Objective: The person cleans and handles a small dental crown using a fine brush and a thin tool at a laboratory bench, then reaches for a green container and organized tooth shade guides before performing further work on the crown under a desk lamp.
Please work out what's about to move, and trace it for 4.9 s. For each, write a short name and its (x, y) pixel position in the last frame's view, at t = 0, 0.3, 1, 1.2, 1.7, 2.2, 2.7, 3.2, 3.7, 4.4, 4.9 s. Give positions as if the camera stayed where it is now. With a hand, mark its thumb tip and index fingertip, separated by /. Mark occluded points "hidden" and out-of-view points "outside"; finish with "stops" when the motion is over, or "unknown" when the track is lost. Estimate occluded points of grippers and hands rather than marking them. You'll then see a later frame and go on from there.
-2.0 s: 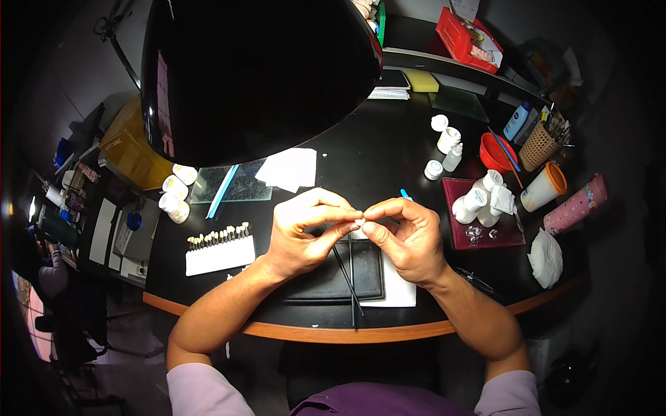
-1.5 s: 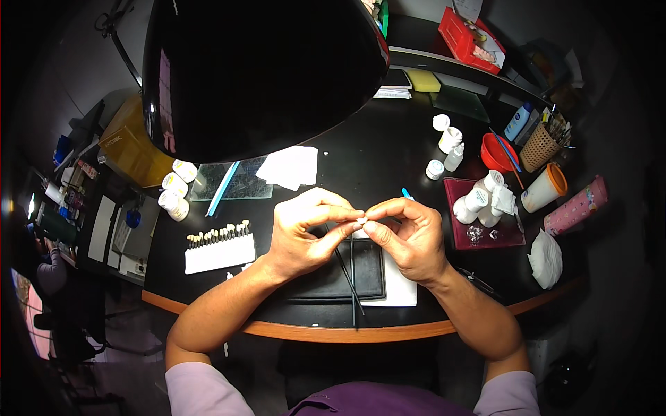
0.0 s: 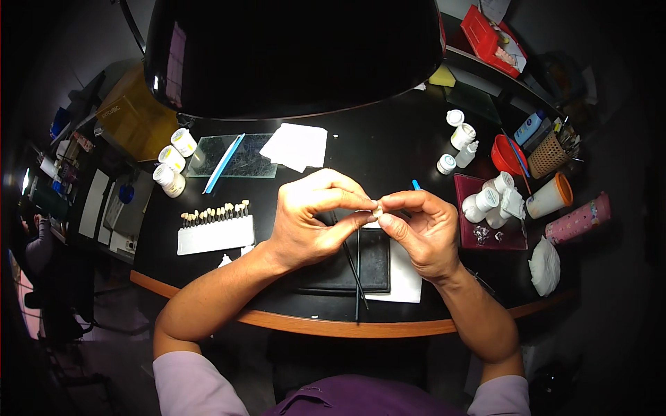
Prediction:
right hand: (383, 218)/(381, 201) (383, 216)/(386, 188) (383, 215)/(385, 185) (382, 216)/(385, 187) (382, 216)/(384, 189) (383, 215)/(386, 190) stops

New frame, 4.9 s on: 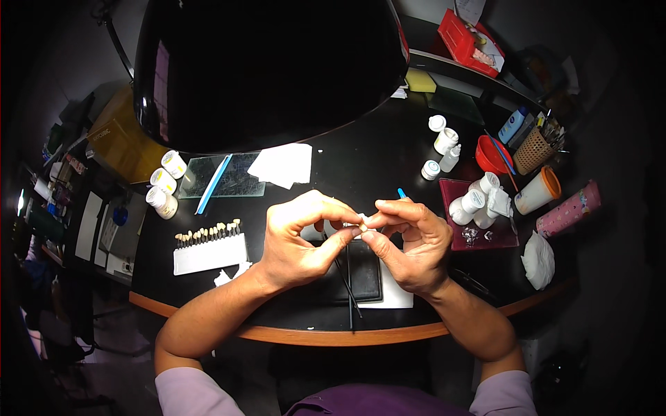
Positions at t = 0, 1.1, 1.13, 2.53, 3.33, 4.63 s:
left hand: (351, 227)/(356, 218) (356, 226)/(357, 198) (355, 226)/(358, 198) (354, 224)/(357, 208) (359, 227)/(361, 206) (365, 282)/(381, 268)
right hand: (367, 233)/(375, 201) (369, 230)/(376, 200) (370, 228)/(376, 199) (369, 229)/(369, 215) (371, 229)/(371, 217) (350, 189)/(345, 181)

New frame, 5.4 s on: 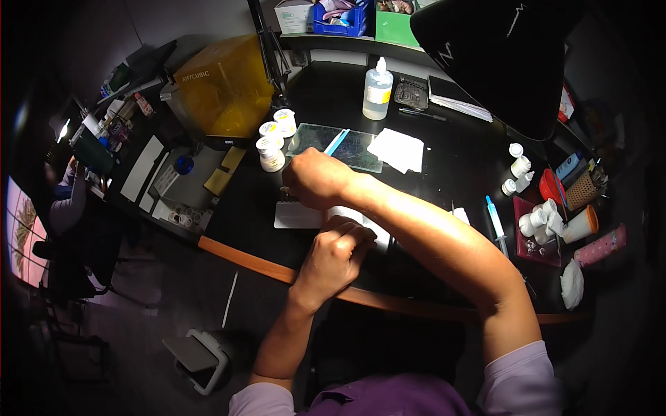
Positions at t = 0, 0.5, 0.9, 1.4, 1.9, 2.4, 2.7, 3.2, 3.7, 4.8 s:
small white dental crown: hidden hidden hidden hidden hidden hidden hidden hidden (435, 171) (440, 189)
tooth shade tab: hidden hidden (372, 139) (340, 188) (339, 190) hidden hidden hidden hidden hidden
tooth shade tab: hidden (291, 193) (291, 193) (291, 193) (291, 193) (292, 193) (342, 178) (442, 154) (463, 186) (455, 189)
left hand: (369, 240)/(370, 234) (368, 236)/(368, 232) (368, 237)/(365, 233) (368, 238)/(367, 234) (366, 238)/(366, 234) (364, 238)/(365, 231) (365, 238)/(365, 232) (361, 220)/(360, 214) (435, 169)/(439, 152) (440, 189)/(444, 166)
right hand: (298, 185)/(297, 186) (317, 153)/(310, 150) (384, 156)/(382, 154) (346, 172)/(343, 171) (335, 168)/(330, 163) (301, 190)/(300, 187) (294, 169)/(300, 165) (437, 155)/(438, 153) (458, 189)/(458, 177) (451, 195)/(449, 191)

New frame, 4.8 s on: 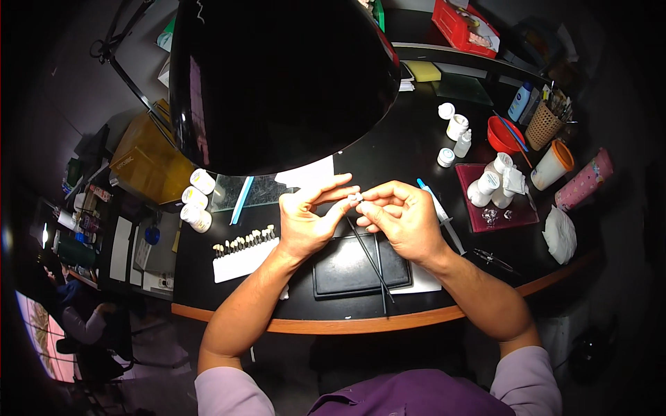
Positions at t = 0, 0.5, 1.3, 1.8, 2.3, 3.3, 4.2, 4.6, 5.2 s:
small white dental crown: (352, 198) (353, 198) (357, 207) hidden hidden (359, 213) (361, 213) (361, 209) (358, 204)
tooth shade tab: (359, 198) (360, 198) (364, 204) (365, 208) (365, 209) (365, 210) (367, 209) stops
right hand: (363, 202)/(362, 196) (364, 203)/(364, 196) (369, 212)/(368, 203) (370, 216)/(370, 208) unknown

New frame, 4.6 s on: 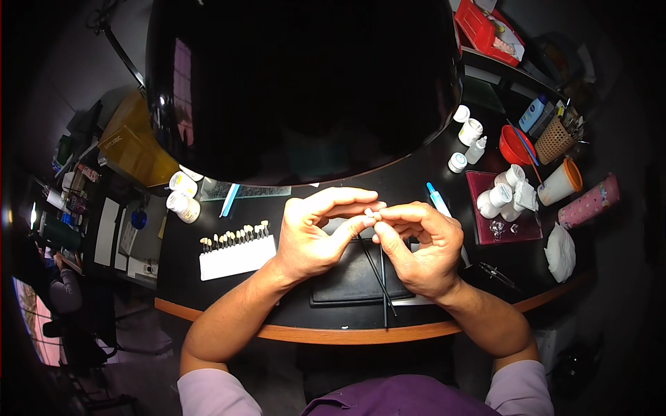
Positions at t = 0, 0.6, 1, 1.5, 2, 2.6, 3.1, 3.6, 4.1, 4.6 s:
tooth shade tab: (377, 216) (382, 219) (381, 222) (384, 224) (387, 220) (380, 216) (380, 219) (348, 241) hidden hidden
left hand: (368, 216)/(372, 189) (359, 206)/(370, 192) (351, 200)/(373, 189) (354, 203)/(373, 191) (360, 208)/(373, 193) (366, 215)/(361, 185) (367, 218)/(365, 186) (296, 143)/(296, 130) (214, 108)/(212, 100) (243, 113)/(244, 108)
right hand: (378, 224)/(380, 211) (384, 225)/(386, 212) (384, 229)/(386, 215) (386, 230)/(390, 217) (389, 227)/(390, 214) (385, 222)/(386, 214) (384, 224)/(385, 216) (356, 241)/(354, 237) (273, 227)/(269, 223) outside

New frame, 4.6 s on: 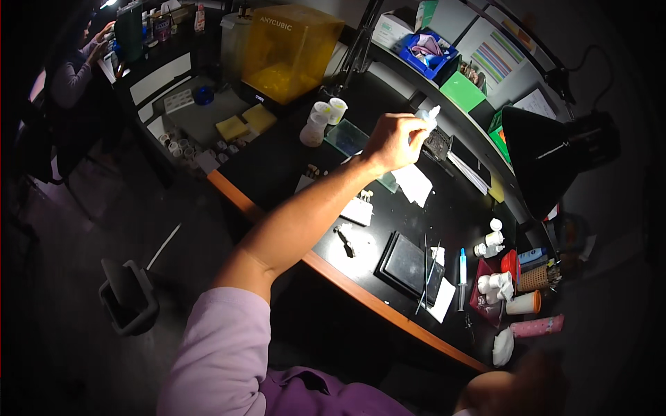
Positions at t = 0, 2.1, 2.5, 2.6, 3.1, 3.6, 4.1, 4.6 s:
left hand: (427, 126)/(429, 124) (361, 210)/(363, 203) (358, 214)/(360, 207) (362, 214)/(364, 209) (359, 231)/(361, 226) (362, 222)/(365, 216) (352, 213)/(353, 206) (320, 205)/(320, 197)

